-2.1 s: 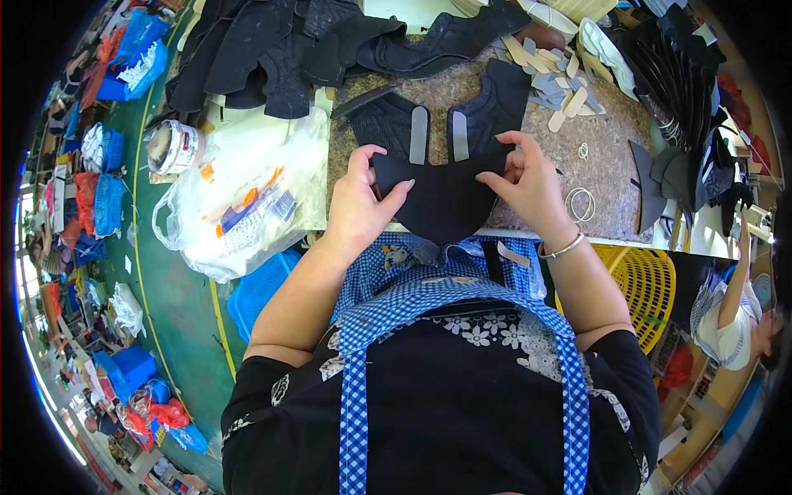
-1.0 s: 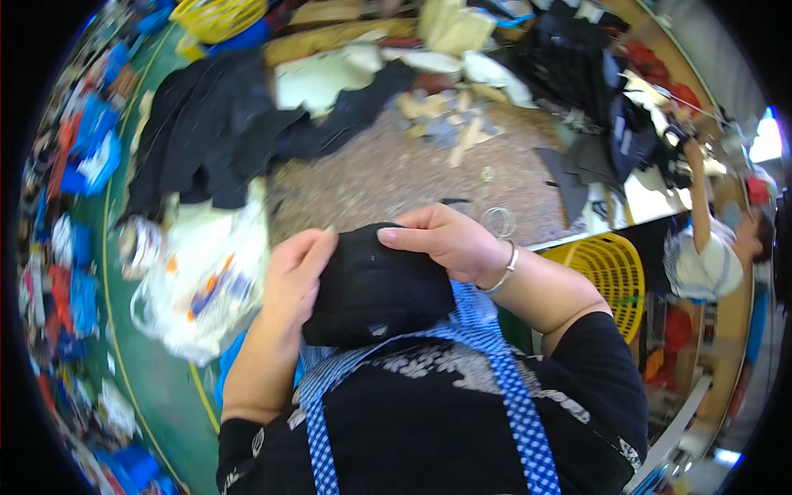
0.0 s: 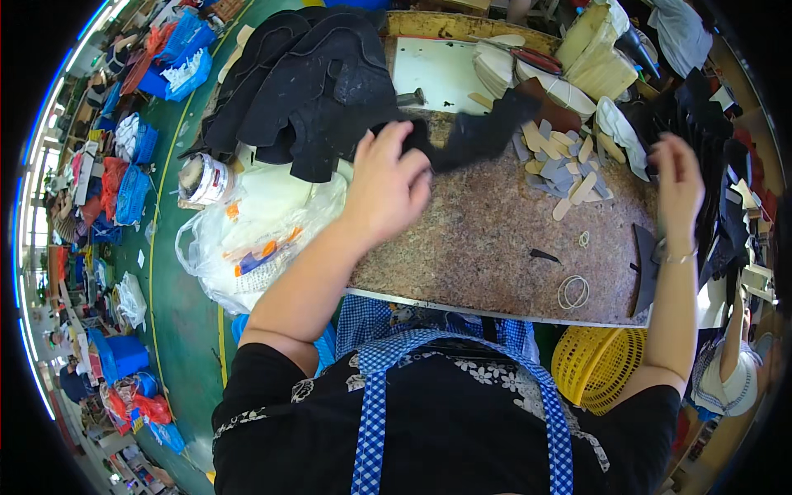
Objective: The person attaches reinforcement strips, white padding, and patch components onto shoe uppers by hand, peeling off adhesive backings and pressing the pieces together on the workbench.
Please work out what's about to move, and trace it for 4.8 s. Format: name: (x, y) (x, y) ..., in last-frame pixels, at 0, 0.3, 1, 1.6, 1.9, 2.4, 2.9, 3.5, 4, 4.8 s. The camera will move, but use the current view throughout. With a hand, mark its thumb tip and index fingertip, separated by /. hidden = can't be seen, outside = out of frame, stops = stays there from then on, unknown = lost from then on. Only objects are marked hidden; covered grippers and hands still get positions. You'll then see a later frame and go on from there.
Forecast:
black shoe upper: (433, 146) (460, 244) (439, 226) (384, 245) (412, 249) stops
white toe padding: hidden hidden hidden hidden (222, 164) (294, 240) (384, 264) (399, 248) (391, 244) (433, 263)
left hand: (421, 172)/(417, 161) (451, 301)/(443, 274) (405, 227)/(413, 200) (290, 194)/(291, 188) (224, 189)/(216, 182) (352, 248)/(344, 230) (389, 254)/(392, 252) (404, 253)/(402, 239) (417, 252)/(409, 248) (401, 257)/(400, 263)
right hand: (663, 148)/(661, 138) (481, 249)/(471, 243) (483, 238)/(474, 221) (381, 244)/(370, 215) (311, 227)/(302, 195) (360, 254)/(325, 228) (416, 263)/(403, 249) (429, 259)/(422, 247) (430, 254)/(422, 245) (479, 223)/(484, 221)

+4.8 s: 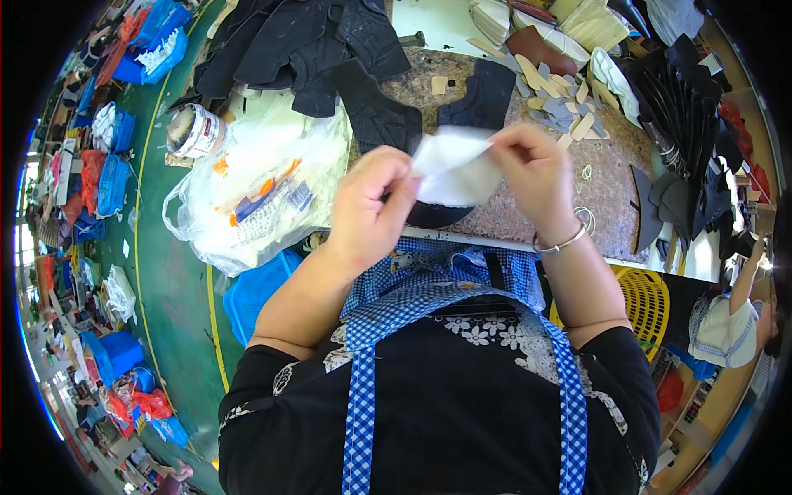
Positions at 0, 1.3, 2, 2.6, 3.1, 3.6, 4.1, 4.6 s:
white toe padding: (455, 171) (434, 188) (430, 192) (449, 201) (442, 211) stops
grey reinforcement strip: hidden hidden hidden (558, 91) (475, 156) (441, 139) (461, 167) (443, 169)
left hand: (416, 175)/(414, 183) (406, 188)/(384, 155) (417, 235)/(424, 229) (435, 239)/(437, 220) (474, 165)/(485, 174) (445, 158)/(446, 153) (455, 171)/(454, 176) (434, 192)/(434, 207)
right hand: (488, 145)/(493, 145) (462, 188)/(470, 180) (490, 208)/(493, 187) (566, 108)/(568, 107) (474, 193)/(484, 176) (461, 166)/(457, 154) (487, 154)/(484, 150) (454, 181)/(459, 166)

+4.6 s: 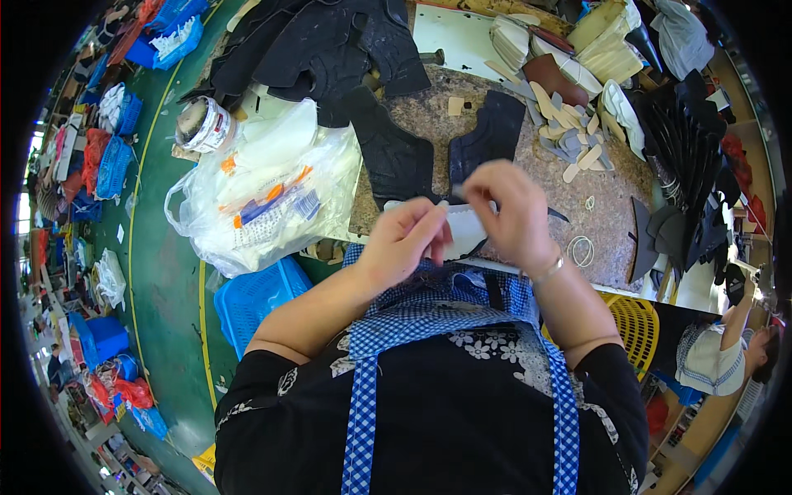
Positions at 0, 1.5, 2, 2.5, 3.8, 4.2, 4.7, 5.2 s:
grey reinforcement strip: (455, 193) (422, 163) stops
grey reinforcement strip: hidden hidden hidden (548, 97) (492, 190) (482, 212) (460, 175) (456, 170)
left hand: (443, 214)/(442, 228) (473, 184)/(465, 178) (423, 162)/(422, 160) (461, 204)/(458, 196) (472, 200)/(473, 202) (471, 208)/(468, 222) (444, 228)/(449, 203) (442, 191)/(446, 172)
right hand: (464, 205)/(470, 190) (557, 125)/(561, 124) (525, 138)/(531, 124) (542, 114)/(543, 102) (522, 169)/(520, 164) (498, 225)/(504, 202) (463, 164)/(465, 159) (606, 197)/(618, 189)

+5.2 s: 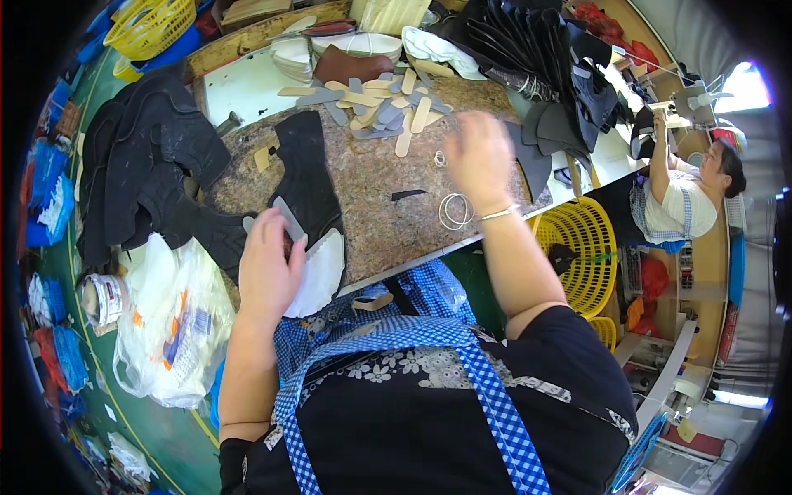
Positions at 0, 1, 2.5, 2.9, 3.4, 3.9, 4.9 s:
black shoe upper: (282, 241) (282, 241) outside hidden hidden hidden hidden
black toe patch: (530, 161) (308, 282) outside hidden hidden hidden hidden
black shoe upper: (155, 167) (155, 167) (155, 167) (155, 167) (183, 176) (258, 307) (281, 239)
left hand: (292, 244)/(284, 226) (275, 284)/(247, 271) (220, 276)/(222, 272) (157, 181)/(125, 173) (191, 181)/(191, 167) (211, 280)/(205, 258) (284, 269)/(255, 238)
right hand: (454, 141)/(461, 126) (332, 247)/(325, 205) outside (570, 39)/(577, 45) (371, 136)/(336, 88) (293, 354)/(244, 258) (315, 204)/(310, 217)

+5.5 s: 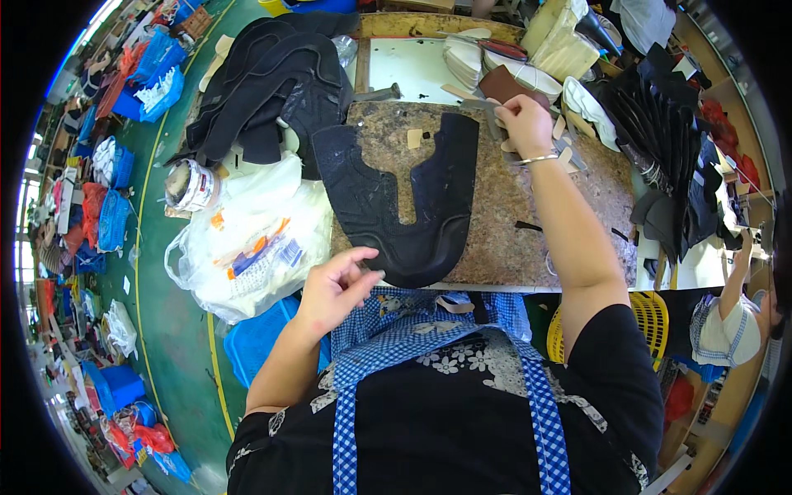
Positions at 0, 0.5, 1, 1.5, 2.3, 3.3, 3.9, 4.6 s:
grey reinforcement strip: (480, 104) (434, 208) (412, 224) (422, 239) (400, 179) (386, 193) stops
grey reinforcement strip: hidden hidden hidden hidden hidden hidden (539, 110) (463, 168)
left hand: (380, 282)/(380, 253) (428, 226)/(418, 213) (416, 233)/(425, 227) (423, 250)/(430, 251) (360, 201)/(352, 192) (347, 331)/(351, 308) (395, 275)/(395, 262) (433, 218)/(421, 191)
right hand: (497, 111)/(507, 111) (449, 205)/(447, 197) (435, 235)/(429, 222) (441, 241)/(440, 238) (407, 166)/(410, 158) (517, 121)/(520, 119) (542, 117)/(545, 104) (493, 160)/(490, 151)

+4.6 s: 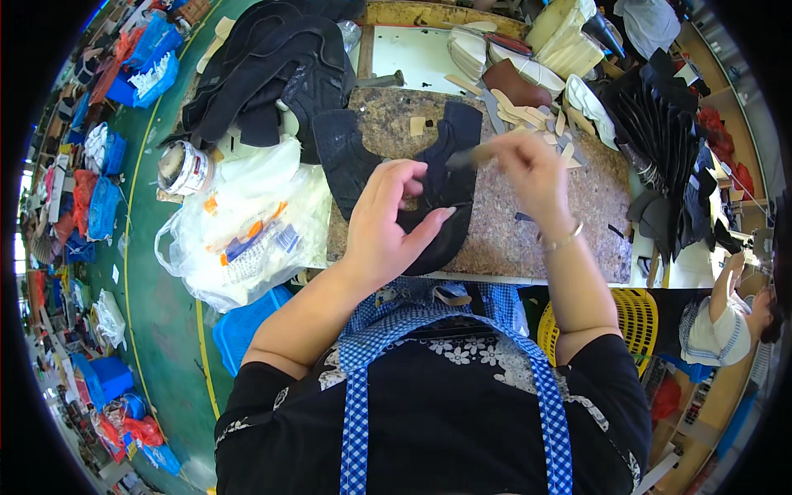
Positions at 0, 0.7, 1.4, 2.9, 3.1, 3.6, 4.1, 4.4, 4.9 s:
grey reinforcement strip: (468, 158) (422, 201) (409, 204) (418, 175) (412, 176) (410, 185) stops
white toe padding: hidden hidden hidden hidden hidden hidden (353, 219) (427, 156) (440, 210)
clear backing film: hidden hidden hidden hidden hidden hidden (340, 223) (279, 248) (233, 370)
left hand: (438, 207)/(428, 178) (401, 180)/(404, 196) (423, 208)/(427, 204) (423, 223)/(426, 203) (422, 221)/(422, 199) (271, 180)/(261, 168) (320, 203)/(321, 197) (268, 246)/(273, 237) (396, 246)/(383, 216)
right hand: (498, 152)/(496, 143) (503, 175)/(508, 148) (442, 207)/(436, 198) (454, 162)/(456, 145) (445, 178)/(445, 168) (472, 225)/(475, 210) (387, 255)/(379, 243) (478, 195)/(486, 193) (429, 240)/(428, 207)

